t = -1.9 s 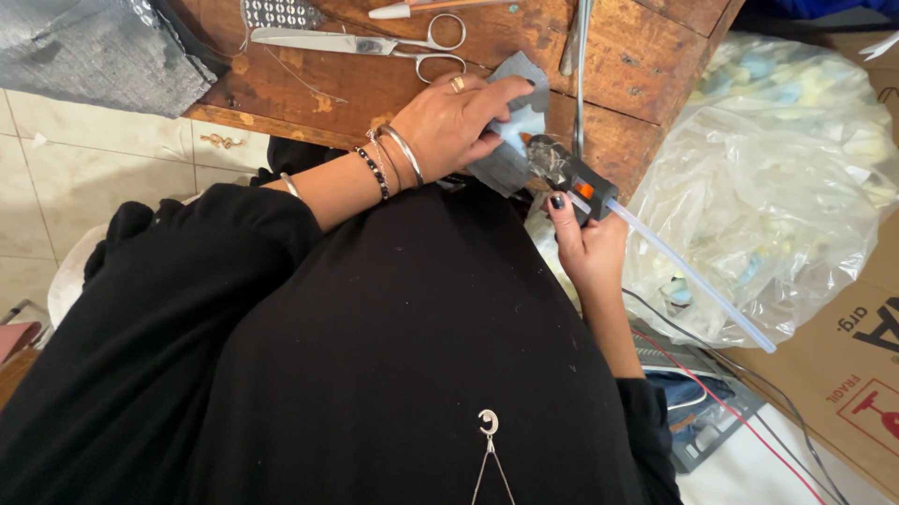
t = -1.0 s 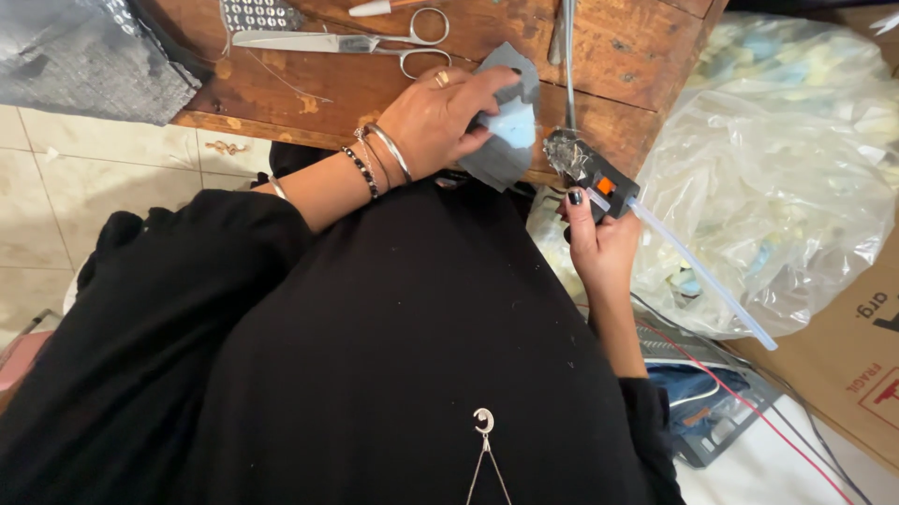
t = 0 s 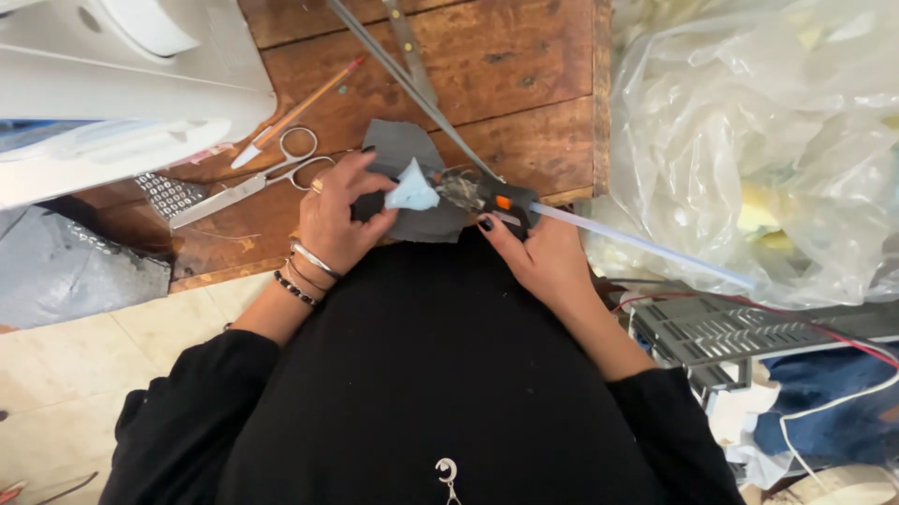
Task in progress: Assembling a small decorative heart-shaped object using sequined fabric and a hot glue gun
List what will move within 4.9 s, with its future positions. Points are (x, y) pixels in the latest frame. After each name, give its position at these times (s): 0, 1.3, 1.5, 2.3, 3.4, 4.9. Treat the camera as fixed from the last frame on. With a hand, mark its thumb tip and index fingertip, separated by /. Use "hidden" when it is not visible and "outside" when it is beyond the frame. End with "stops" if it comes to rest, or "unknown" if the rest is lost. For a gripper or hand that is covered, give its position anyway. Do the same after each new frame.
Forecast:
black hot glue gun: (489, 196) (551, 253) (620, 160) (534, 77) stops
grey sequined fabric cutout: (407, 180) (411, 180) (407, 186) (389, 191) (395, 211) (408, 200)
left hand: (392, 204)/(371, 155) (396, 200)/(366, 147) (400, 205)/(369, 154) (382, 255)/(387, 250) (399, 167)/(437, 174) (411, 171)/(427, 178)
right hand: (474, 216)/(500, 225) (549, 284)/(555, 262) (605, 209)/(636, 156) (420, 270)/(417, 238) (430, 236)/(417, 237) (429, 244)/(419, 253)

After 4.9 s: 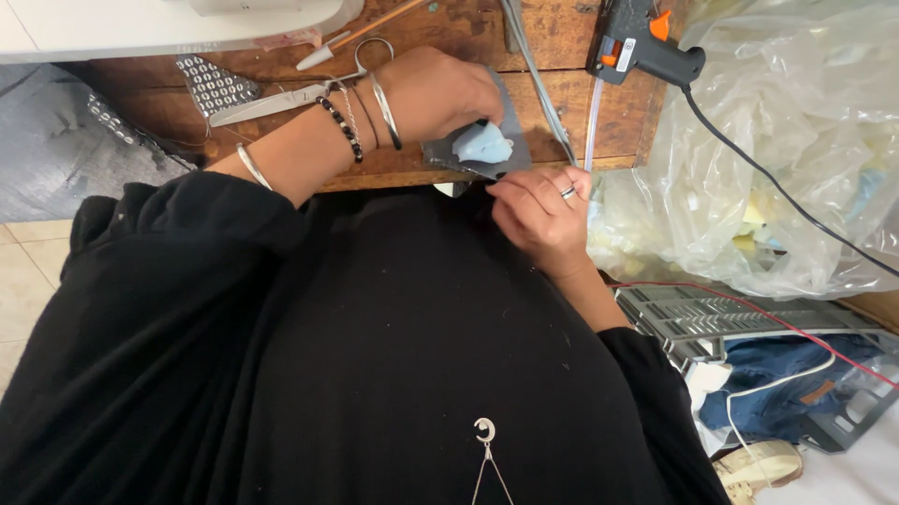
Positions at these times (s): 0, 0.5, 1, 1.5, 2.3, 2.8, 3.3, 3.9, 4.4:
grey sequined fabric cutout: (480, 137) (477, 126) (467, 124) (464, 128) (457, 136) (431, 126) (425, 127) (424, 130) (429, 134)
light blue foam piece: (483, 144) (483, 143) (478, 146) (474, 147) (469, 148) (441, 141) (423, 145) (423, 146) (443, 143)
left hand: (479, 111)/(492, 122) (455, 133)/(495, 90) (473, 179)/(484, 177) (468, 174)/(456, 185) (448, 186)/(442, 194) (387, 145)/(393, 142) (390, 146)/(392, 133) (382, 149)/(379, 134) (383, 145)/(376, 128)
right hand: (504, 181)/(495, 187) (497, 176)/(496, 182) (491, 175)/(498, 176) (501, 171)/(513, 123) (521, 140)/(498, 121) (473, 151)/(458, 126) (449, 151)/(440, 129) (442, 146)/(444, 142) (466, 150)/(468, 146)

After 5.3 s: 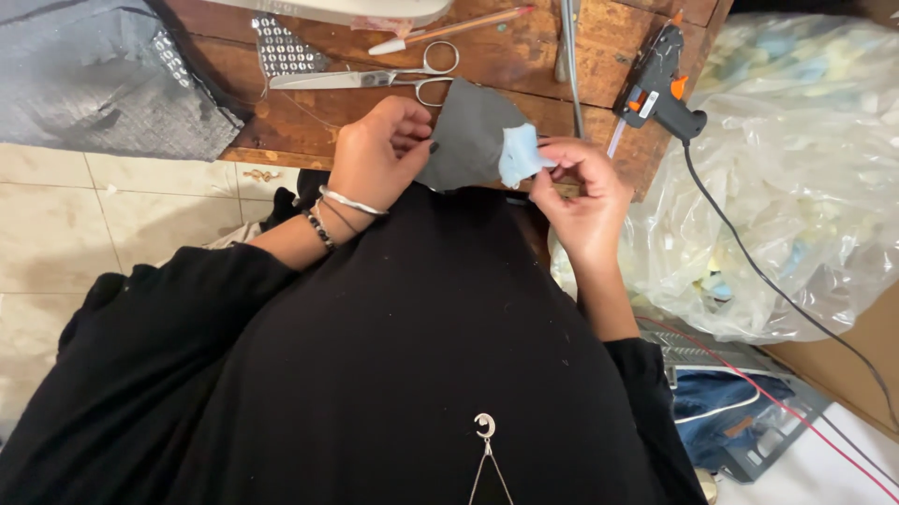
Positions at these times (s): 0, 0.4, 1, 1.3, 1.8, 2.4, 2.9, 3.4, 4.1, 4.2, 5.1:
grey sequined fabric cutout: (472, 136) (467, 137) (470, 135) (469, 139) (475, 140) (492, 139) (490, 140) (493, 136) (489, 143) (490, 144) (475, 151)
light blue foam piece: (520, 154) (502, 147) (474, 146) (469, 153) (470, 152) (477, 154) (477, 152) (480, 154) (481, 151) (484, 151) hidden
left hand: (428, 145)/(425, 120) (423, 142)/(425, 128) (419, 142)/(428, 126) (421, 141)/(428, 125) (438, 148)/(431, 131) (463, 161)/(465, 146) (458, 159)/(464, 137) (478, 158)/(487, 145) (477, 154)/(476, 131) (471, 155)/(459, 125) (462, 157)/(464, 106)
right hand: (534, 165)/(541, 156) (528, 159)/(522, 151) (493, 159)/(496, 148) (487, 158)/(485, 149) (484, 159)/(486, 151) (483, 160)/(486, 155) (482, 161)/(486, 155) (490, 162)/(489, 153) (516, 146)/(525, 144) (524, 149)/(529, 142) (497, 180)/(499, 170)

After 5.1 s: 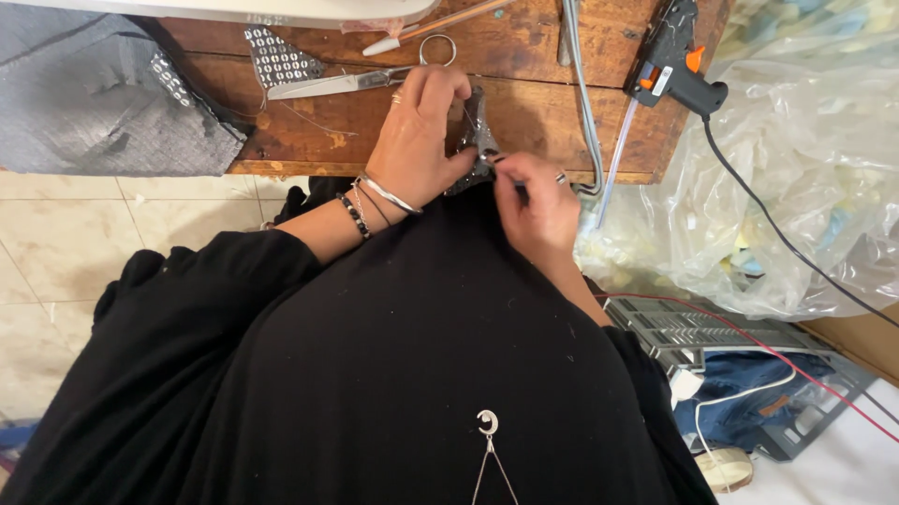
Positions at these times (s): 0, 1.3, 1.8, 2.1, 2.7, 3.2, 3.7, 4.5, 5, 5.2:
grey sequined fabric cutout: (478, 144) (465, 150) (465, 154) (465, 156) (497, 143) (489, 142) (479, 142) (484, 154) (499, 163) (502, 163)
left hand: (465, 151)/(462, 100) (460, 127)/(488, 129) (472, 125)/(475, 137) (473, 127)/(470, 138) (471, 132)/(474, 140) (464, 134)/(464, 133) (457, 136)/(458, 134) (474, 153)/(480, 140) (483, 158)/(480, 155) (486, 160)/(482, 155)
right hand: (502, 173)/(504, 163) (499, 168)/(487, 168) (490, 174)/(487, 181) (485, 190)/(471, 176) (494, 159)/(510, 163) (497, 158)/(490, 142) (498, 150)/(481, 141) (504, 155)/(485, 150) (540, 176)/(512, 150) (559, 173)/(542, 151)

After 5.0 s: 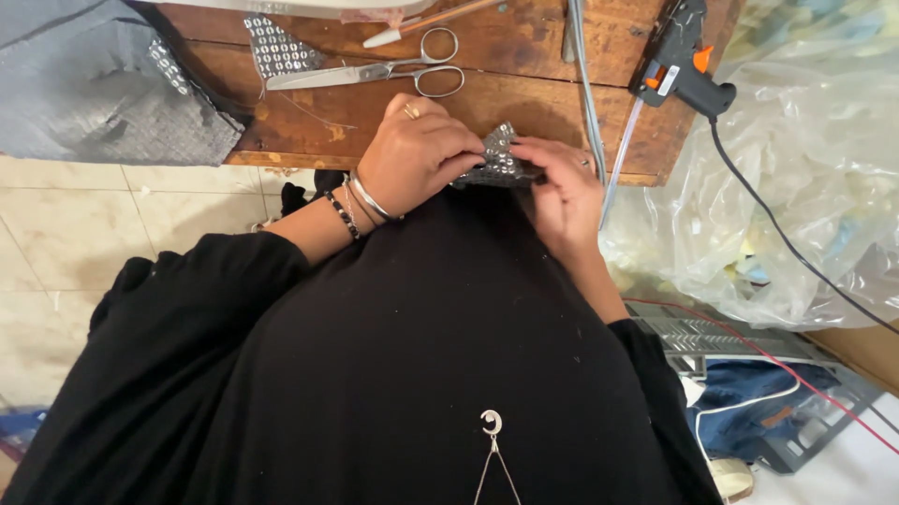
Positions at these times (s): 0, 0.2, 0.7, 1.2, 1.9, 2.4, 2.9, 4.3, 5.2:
left hand: (482, 154)/(479, 151) (484, 156)/(481, 151) (489, 155)/(491, 142) (489, 145)/(489, 129) (482, 132)/(473, 139) (477, 129)/(465, 145) (478, 123)/(470, 139) (479, 152)/(465, 153) (483, 157)/(485, 140)
right hand: (539, 173)/(512, 146) (559, 171)/(542, 148) (507, 166)/(518, 145) (500, 157)/(498, 138) (498, 149)/(495, 136) (497, 148)/(503, 124) (500, 150)/(503, 140) (488, 160)/(493, 150) (505, 156)/(510, 154)

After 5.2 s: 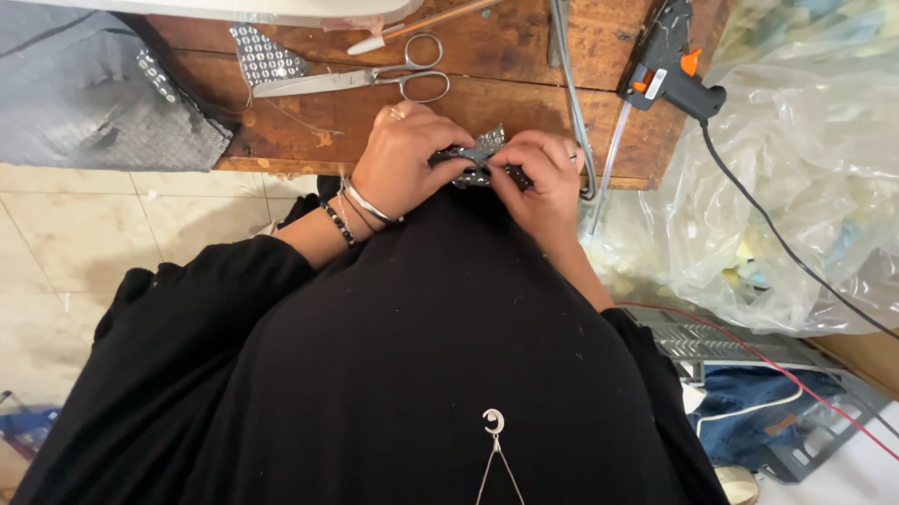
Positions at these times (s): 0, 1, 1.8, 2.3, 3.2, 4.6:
black hot glue gun: (664, 62) (721, 67) (746, 262) (868, 377) (751, 303) (711, 380)
grey sequined fabric cutout: (479, 159) (496, 161) (623, 297) (647, 314) (645, 329) (650, 323)
light blue foam piece: hidden hidden (638, 284) (645, 303) (659, 337) hidden
left hand: (468, 164)/(469, 146) (485, 166)/(475, 153) (609, 293)/(627, 273) (618, 305)/(648, 297) (618, 314)/(647, 340) (621, 321)/(659, 318)
right hand: (489, 162)/(493, 160) (699, 117)/(736, 67) (660, 265)/(707, 254) (781, 377)/(777, 338) (675, 307)/(702, 298) (697, 416)/(669, 392)

